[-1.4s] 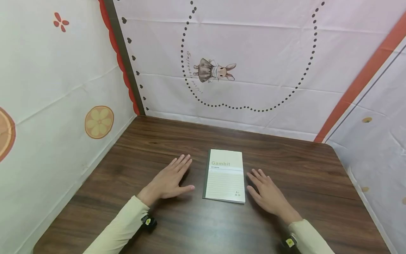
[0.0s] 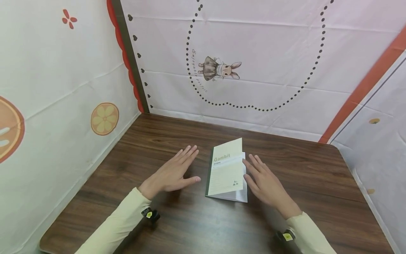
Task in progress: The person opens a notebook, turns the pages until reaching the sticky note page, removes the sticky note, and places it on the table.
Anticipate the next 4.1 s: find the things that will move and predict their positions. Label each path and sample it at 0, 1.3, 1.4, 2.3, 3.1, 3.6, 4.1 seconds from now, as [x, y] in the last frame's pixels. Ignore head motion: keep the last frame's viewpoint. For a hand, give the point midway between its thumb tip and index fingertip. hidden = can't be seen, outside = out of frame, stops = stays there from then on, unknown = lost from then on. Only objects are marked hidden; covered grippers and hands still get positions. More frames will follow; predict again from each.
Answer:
cream-covered notebook: [226, 172] [221, 171] [219, 171] [209, 170] stops
left hand: [196, 164] [206, 162] [202, 162] [179, 176] [179, 180] [179, 179] [189, 166]
right hand: [241, 169] [224, 175] [227, 178] [234, 187] [235, 190] unknown

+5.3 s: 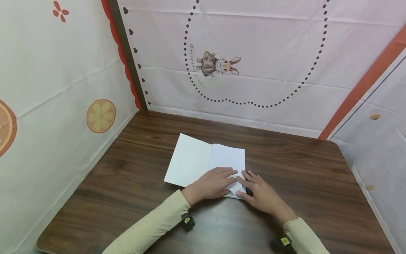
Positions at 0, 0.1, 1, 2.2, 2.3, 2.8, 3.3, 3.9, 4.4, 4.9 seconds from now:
left hand: [232, 186] [232, 184] [207, 164] [177, 170] [177, 172] [178, 177] [175, 177] unknown

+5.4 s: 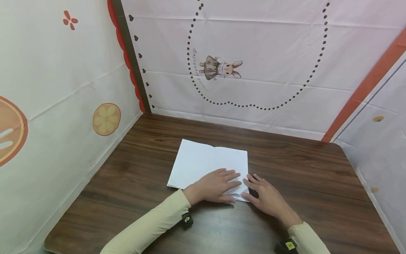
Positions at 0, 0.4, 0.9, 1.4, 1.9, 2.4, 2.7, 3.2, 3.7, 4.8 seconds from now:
left hand: [236, 192] [238, 192] [234, 186] [227, 176] [204, 164] [180, 168] [182, 171] [187, 181] [181, 181] [180, 180]

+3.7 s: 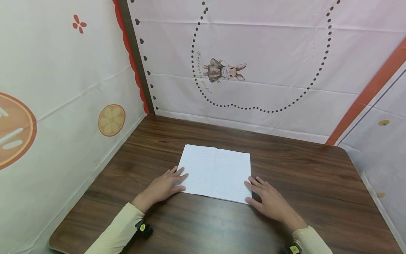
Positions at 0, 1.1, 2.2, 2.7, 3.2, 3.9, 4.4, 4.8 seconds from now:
left hand: [184, 182] [183, 181] [239, 193] [239, 191] [235, 185] [214, 170] [183, 173] [178, 178]

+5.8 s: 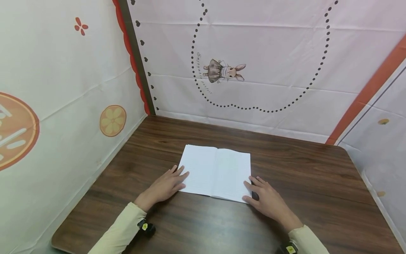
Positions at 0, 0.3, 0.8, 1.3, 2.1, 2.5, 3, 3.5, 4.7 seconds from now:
left hand: [184, 180] [181, 179] [182, 179] [182, 179] [216, 177] [239, 194] [241, 192] [238, 182] [186, 173]

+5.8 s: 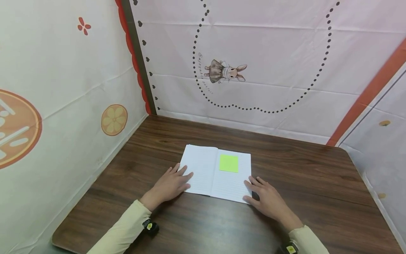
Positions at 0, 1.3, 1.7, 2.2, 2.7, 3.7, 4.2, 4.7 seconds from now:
neon green sticky note: [229, 164] [229, 164] [227, 163] [227, 163] [227, 163] [226, 161] [229, 157] [247, 156]

